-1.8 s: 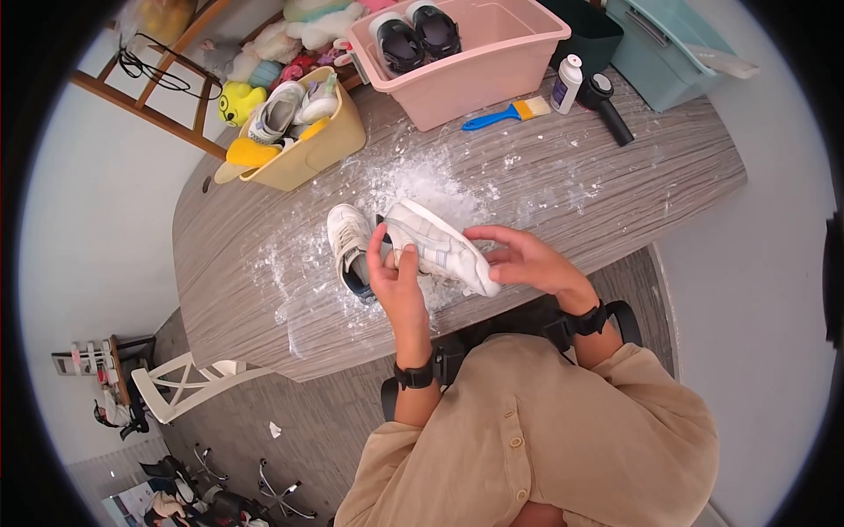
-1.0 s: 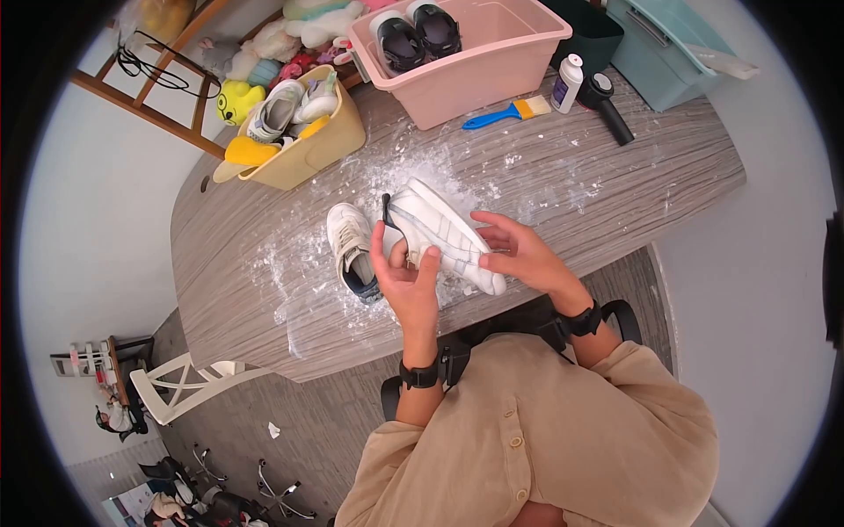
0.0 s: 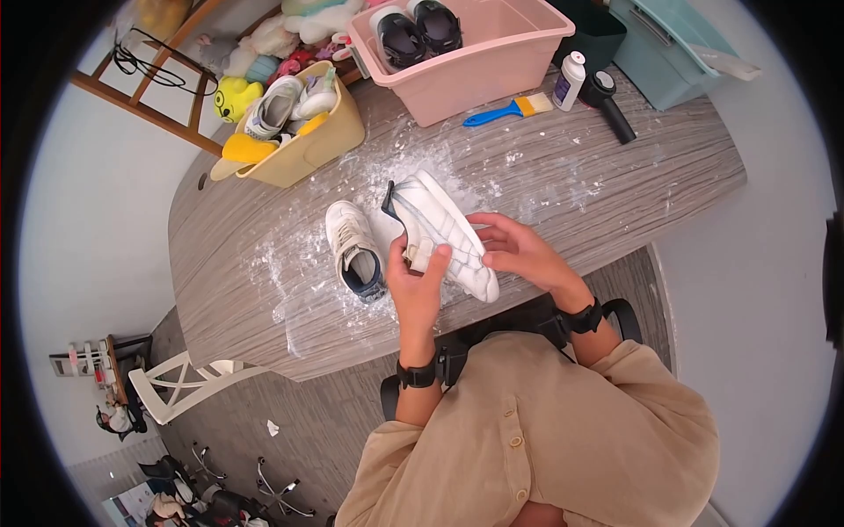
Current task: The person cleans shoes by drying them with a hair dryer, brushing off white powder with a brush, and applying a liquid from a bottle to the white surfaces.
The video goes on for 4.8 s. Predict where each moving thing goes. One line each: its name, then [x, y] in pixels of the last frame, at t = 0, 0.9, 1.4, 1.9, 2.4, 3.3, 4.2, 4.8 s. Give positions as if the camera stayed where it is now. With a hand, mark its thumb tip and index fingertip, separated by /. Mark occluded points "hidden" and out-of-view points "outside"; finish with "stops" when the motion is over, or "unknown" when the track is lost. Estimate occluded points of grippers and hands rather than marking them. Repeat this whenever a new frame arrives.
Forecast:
white sneaker with blue trim: [440, 235] [451, 239] [455, 239] [460, 242] [465, 246] [478, 259] [473, 241] [463, 242]
left hand: [443, 244]/[418, 230] [456, 253]/[430, 230] [456, 252]/[433, 231] [459, 251]/[438, 233] [457, 250]/[444, 235] [473, 259]/[460, 249] stops
right hand: [483, 259]/[469, 219] [483, 255]/[473, 219] [487, 245]/[477, 212] [484, 257]/[479, 208] [484, 253]/[479, 211] [489, 243]/[488, 201] [487, 257]/[490, 200] [482, 267]/[478, 207]

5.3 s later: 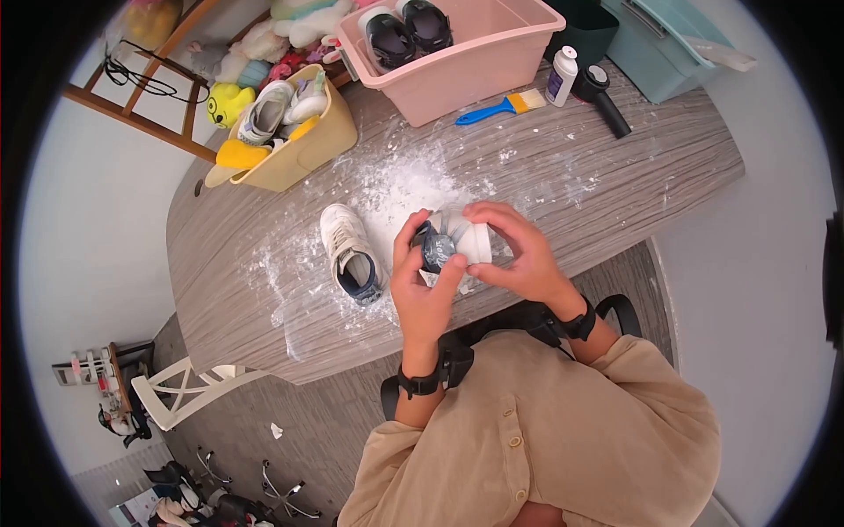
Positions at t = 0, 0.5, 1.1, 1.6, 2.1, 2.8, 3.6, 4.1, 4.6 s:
white sneaker with blue trim: [455, 244] [458, 243] [455, 239] [449, 233] [444, 226] [443, 214] [449, 204] [455, 208] [463, 216]
left hand: [461, 259]/[450, 245] [464, 261]/[453, 245] [465, 261]/[454, 245] [458, 258]/[446, 244] [463, 266]/[447, 254] [465, 257]/[452, 242] [467, 257]/[459, 238] [464, 250]/[459, 238] [444, 244]/[454, 238]
right hand: [476, 269]/[471, 219] [478, 266]/[475, 221] [481, 262]/[475, 222] [479, 266]/[476, 215] [478, 258]/[471, 201] [482, 270]/[477, 204] [482, 258]/[483, 194] stops

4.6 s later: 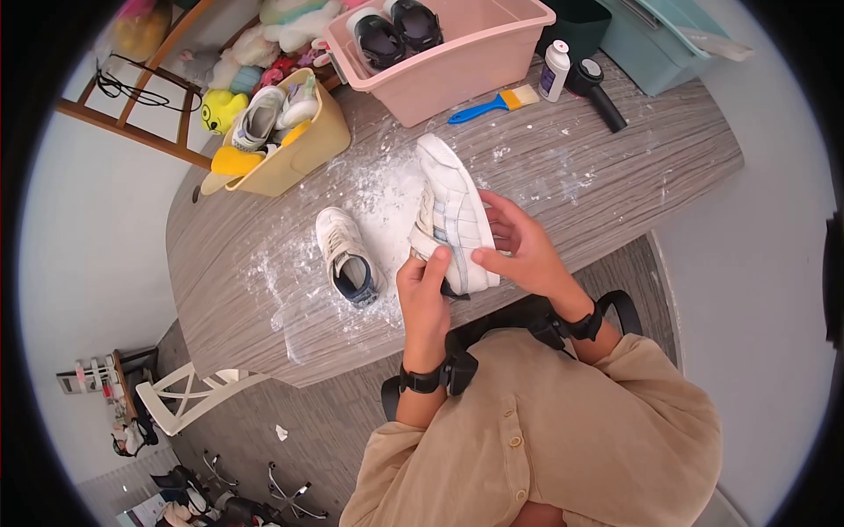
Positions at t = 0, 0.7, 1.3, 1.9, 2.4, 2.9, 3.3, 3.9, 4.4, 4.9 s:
white sneaker with blue trim: [455, 217] [460, 226] [464, 233] [463, 240] [430, 237] [428, 235] [430, 229] [434, 233] [441, 235] [446, 234]
blue-handled paintbrush: [496, 104] [496, 104] [496, 104] [496, 104] [496, 104] [480, 112] [503, 202] [457, 235] [451, 223] [465, 185]
left hand: [436, 246]/[447, 240] [434, 245]/[450, 236] [439, 247]/[451, 243] [430, 247]/[437, 239] [398, 248]/[408, 253] [393, 251]/[418, 244] [403, 241]/[424, 235] [414, 244]/[429, 236] [430, 248]/[432, 239] [438, 250]/[444, 252]
right hand: [476, 253]/[477, 196] [480, 244]/[482, 191] [484, 235]/[486, 182] [494, 231]/[494, 174] [490, 128]/[487, 111] [493, 112]/[485, 105] [525, 181]/[527, 168] [486, 216]/[484, 206] [476, 215]/[475, 203] [467, 191]/[468, 178]

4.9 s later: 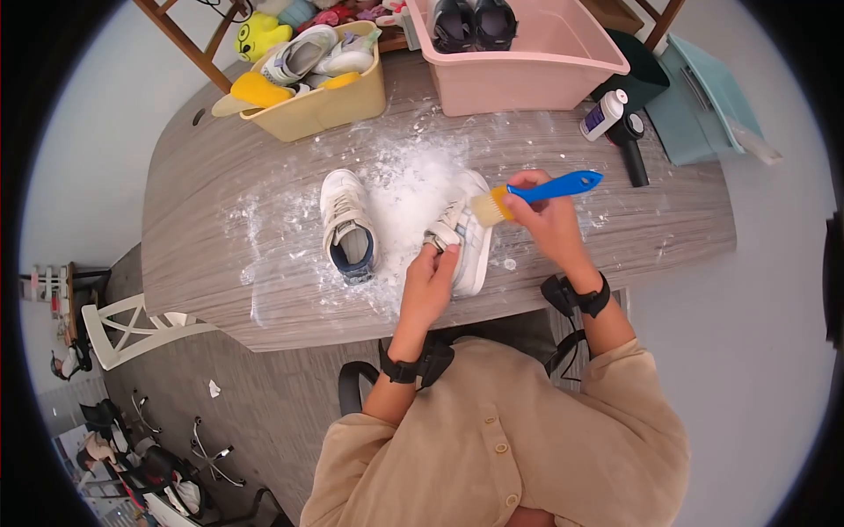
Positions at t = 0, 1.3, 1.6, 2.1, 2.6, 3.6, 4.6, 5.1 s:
white sneaker with blue trim: [464, 233] [465, 236] [468, 233] [448, 229] [458, 238] [467, 246] [447, 245] [443, 239]
blue-handled paintbrush: [531, 195] [524, 184] [534, 165] [558, 192] [554, 197] [581, 165] [558, 227] [553, 244]
left hand: [453, 247]/[455, 250] [448, 229]/[445, 260] [470, 247]/[462, 263] [458, 261]/[440, 278] [465, 270]/[447, 286] [471, 281]/[451, 294] [430, 252]/[439, 265] [425, 248]/[433, 266]
right hand: [507, 199]/[509, 187] [502, 193]/[500, 181] [511, 174]/[511, 162] [518, 198]/[517, 184] [510, 206]/[511, 192] [514, 172]/[514, 162] [502, 236]/[500, 219] [505, 253]/[495, 234]

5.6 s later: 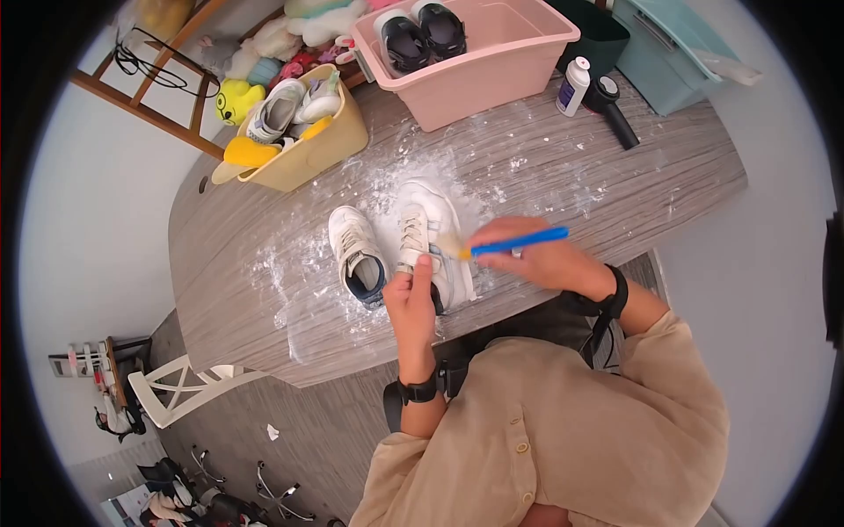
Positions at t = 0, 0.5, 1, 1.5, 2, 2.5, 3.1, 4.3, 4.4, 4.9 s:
white sneaker with blue trim: [433, 246] [426, 243] [418, 243] [418, 240] [416, 237] [426, 236] [426, 234] [426, 230] [427, 231] [440, 230]
blue-handled paintbrush: [498, 246] [498, 287] [506, 285] [509, 272] [515, 281] [527, 284] [533, 289] [520, 311] [522, 321] [517, 305]
left hand: [421, 258]/[434, 276] [409, 253]/[424, 271] [398, 249]/[413, 270] [404, 249]/[409, 262] [414, 254]/[409, 240] [439, 259]/[420, 235] [446, 260]/[422, 230] [420, 256]/[418, 253] [417, 257]/[413, 250] [440, 252]/[428, 237]
right hand: [483, 257]/[474, 240] [489, 305]/[478, 290] [496, 301]/[484, 290] [494, 285]/[481, 273] [501, 293]/[489, 286] [517, 288]/[504, 277] [522, 291]/[509, 283] [509, 315]/[499, 303] [513, 322]/[502, 311] [505, 308]/[495, 295]

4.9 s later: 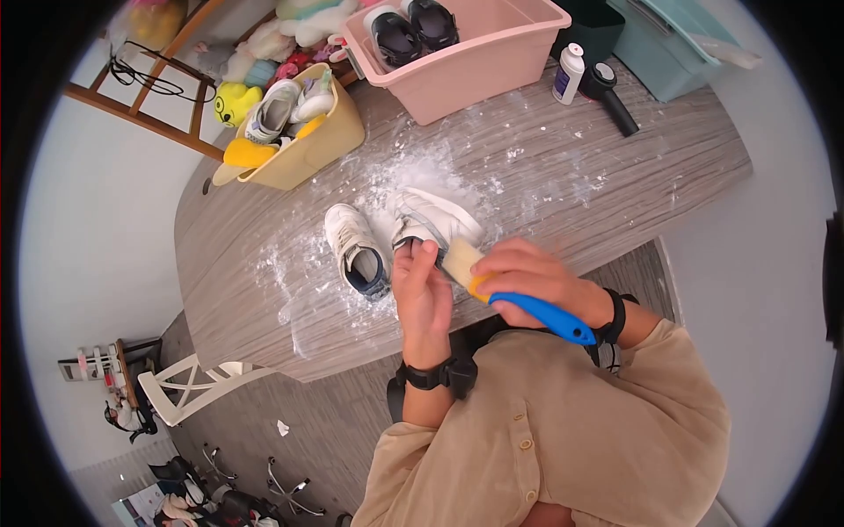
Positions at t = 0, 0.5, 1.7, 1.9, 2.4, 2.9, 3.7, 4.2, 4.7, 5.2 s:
blue-handled paintbrush: [509, 296] [508, 301] [527, 284] [532, 285] [529, 262] [533, 279] [521, 273] [520, 255] [527, 266] [525, 271]
left hand: [432, 245]/[421, 230] [429, 260]/[419, 226] [403, 253]/[406, 225] [418, 258]/[425, 228] [471, 285]/[441, 236] [432, 260]/[423, 223] [400, 248]/[414, 228] [425, 251]/[432, 235] [431, 241]/[440, 236] [429, 239]/[442, 255]
right hand: [498, 299]/[486, 287] [500, 305]/[487, 292] [512, 287]/[502, 272] [511, 288]/[502, 273] [514, 279]/[506, 248] [520, 292]/[512, 267] [505, 283]/[494, 260] [503, 269]/[496, 245] [509, 277]/[502, 257] [506, 277]/[499, 258]

